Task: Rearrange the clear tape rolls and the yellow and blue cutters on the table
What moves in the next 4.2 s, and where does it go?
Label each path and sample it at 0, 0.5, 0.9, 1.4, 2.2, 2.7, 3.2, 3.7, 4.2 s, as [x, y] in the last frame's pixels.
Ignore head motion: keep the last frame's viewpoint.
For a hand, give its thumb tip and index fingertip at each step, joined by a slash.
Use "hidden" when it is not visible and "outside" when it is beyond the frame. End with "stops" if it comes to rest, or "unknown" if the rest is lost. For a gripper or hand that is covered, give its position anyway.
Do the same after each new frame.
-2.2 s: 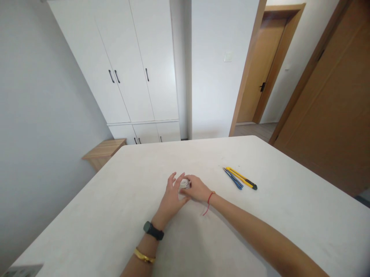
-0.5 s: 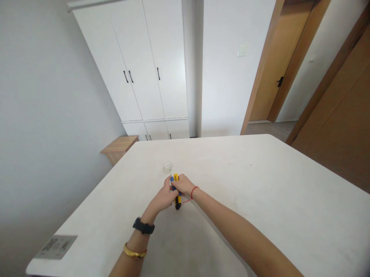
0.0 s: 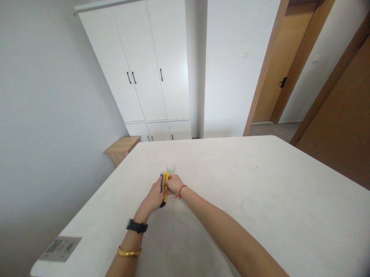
clear tape roll: [171, 170] [171, 170] [171, 170] [171, 170] [174, 171] [180, 169] stops
left hand: [164, 188]/[163, 176] [155, 185]/[158, 178] [158, 186]/[159, 180] [160, 187]/[160, 182] [170, 174]/[170, 162] [176, 174]/[176, 161] [171, 177]/[169, 165] [173, 179]/[171, 169] [190, 182]/[190, 182]

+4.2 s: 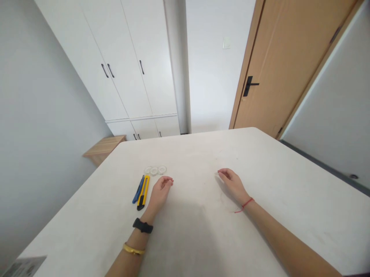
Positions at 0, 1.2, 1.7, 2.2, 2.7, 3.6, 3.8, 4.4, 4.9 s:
yellow cutter: [143, 192] [143, 192] [143, 192] [143, 192] [143, 192] [143, 192] [143, 192] [186, 181] [184, 188]
blue cutter: [139, 190] [139, 190] [139, 190] [139, 190] [139, 190] [139, 190] [139, 190] [186, 177] [184, 179]
clear tape roll: [148, 170] [148, 170] [160, 178] [174, 187] [189, 196] stops
clear tape roll: [154, 171] [154, 171] [155, 170] [167, 171] [194, 185] stops
clear tape roll: [162, 170] [162, 170] [162, 170] [179, 177] [199, 203] [205, 195] [202, 180] [199, 186] [202, 189]
left hand: [171, 180]/[171, 180] [167, 180]/[165, 181] [158, 170]/[155, 168] [181, 181]/[179, 170] [193, 212]/[194, 184] [185, 195]/[184, 182] [168, 183]/[167, 176] [185, 186]/[187, 170] [188, 200]/[181, 174]
right hand: [219, 173]/[218, 173] [222, 170]/[221, 174] [223, 170]/[222, 173] [221, 171]/[220, 175] [201, 207]/[197, 190] [205, 201]/[203, 189] [203, 186]/[200, 175] [199, 193]/[196, 182] [204, 196]/[199, 185]

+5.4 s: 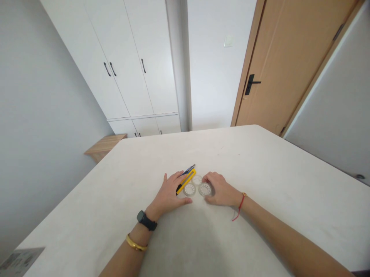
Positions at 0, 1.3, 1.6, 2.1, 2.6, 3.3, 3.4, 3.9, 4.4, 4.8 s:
clear tape roll: [189, 189] [189, 189] [189, 189] [189, 189] [189, 189] [189, 189] [189, 189] [188, 192] [213, 164] [209, 168]
clear tape roll: [197, 180] [197, 180] [198, 179] [197, 180] [208, 172] stops
clear tape roll: [205, 189] [197, 177] [198, 176] [197, 178] [208, 169] stops
left hand: [192, 202]/[188, 175] [187, 200]/[187, 187] [186, 187]/[185, 180] [175, 173]/[177, 174] [171, 171]/[174, 173] [160, 167]/[162, 168] stops
right hand: [208, 197]/[204, 185] [198, 184]/[194, 173] [198, 182]/[195, 171] [197, 186]/[194, 174] [209, 177]/[207, 166] [197, 194]/[193, 174] [191, 205]/[187, 181] [188, 201]/[182, 186] [214, 168]/[211, 160] [211, 173]/[207, 165]

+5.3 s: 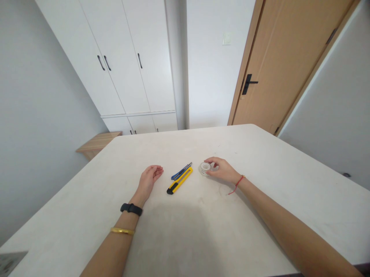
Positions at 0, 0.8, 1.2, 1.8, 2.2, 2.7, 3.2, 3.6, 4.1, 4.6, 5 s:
yellow cutter: [180, 181] [180, 181] [180, 181] [180, 181] [180, 181] [180, 181] [180, 181] [180, 181] [178, 183] [202, 196] [211, 194]
clear tape roll: [206, 166] [206, 166] [206, 167] [207, 166] [210, 162] [225, 150] [216, 159] [211, 165] stops
clear tape roll: [204, 171] [204, 171] [204, 171] [205, 170] [209, 166] [224, 153] [215, 163] [210, 168] stops
clear tape roll: [205, 168] [205, 168] [205, 168] [205, 168] [209, 164] [225, 151] [215, 161] [210, 166] stops
left hand: [157, 167]/[159, 167] [157, 167]/[159, 167] [157, 167]/[159, 168] [157, 167]/[159, 168] [157, 167]/[159, 168] [157, 167]/[159, 167] [158, 167]/[159, 167] [158, 167]/[159, 167] [163, 169]/[165, 169] [165, 170]/[166, 170] [167, 173]/[169, 172]
right hand: [208, 171]/[204, 163] [208, 172]/[204, 162] [207, 174]/[204, 160] [207, 174]/[204, 161] [211, 170]/[208, 158] [224, 156]/[225, 148] [217, 167]/[215, 157] [211, 172]/[211, 156] [168, 198]/[177, 180] [197, 213]/[194, 201] [214, 216]/[207, 198]

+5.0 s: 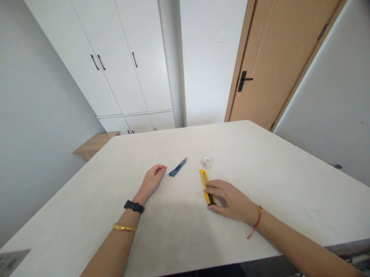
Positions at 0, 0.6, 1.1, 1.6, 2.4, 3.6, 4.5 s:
blue cutter: [178, 168] [182, 166] [198, 188] [204, 191] stops
clear tape roll: [207, 160] [207, 160] [207, 160] [207, 160] [207, 160] [209, 158] [217, 144]
clear tape roll: [206, 164] [206, 164] [206, 164] [206, 164] [206, 164] [208, 162] [216, 148]
clear tape roll: [207, 162] [207, 162] [207, 162] [207, 162] [207, 162] [208, 161] [216, 146]
left hand: [165, 169]/[166, 169] [180, 184]/[184, 176] [199, 204]/[204, 199] [208, 210]/[212, 201] [196, 188]/[196, 180] [160, 166]/[159, 168] [160, 166]/[159, 169]
right hand: [210, 208]/[203, 192] [217, 168]/[214, 160] [222, 209]/[211, 185] [218, 214]/[207, 191] [221, 187]/[218, 175] [208, 165]/[207, 157] [214, 151]/[217, 144]

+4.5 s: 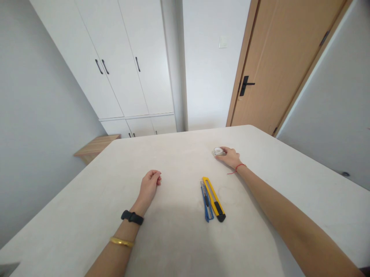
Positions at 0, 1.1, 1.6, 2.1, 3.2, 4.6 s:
yellow cutter: [213, 199] [212, 197] [223, 191] [229, 171] stops
blue cutter: [206, 202] [206, 202] [210, 196] [224, 173] [225, 172] [224, 170]
left hand: [160, 172]/[160, 175] [167, 175]/[166, 177] [216, 218]/[218, 197] [232, 186]/[231, 173] [230, 181]/[224, 163] [168, 180]/[167, 187]
right hand: [216, 156]/[219, 149] [209, 227]/[202, 196] [229, 213]/[220, 193] [236, 186]/[223, 173] [236, 183]/[226, 168] [208, 179]/[212, 186]

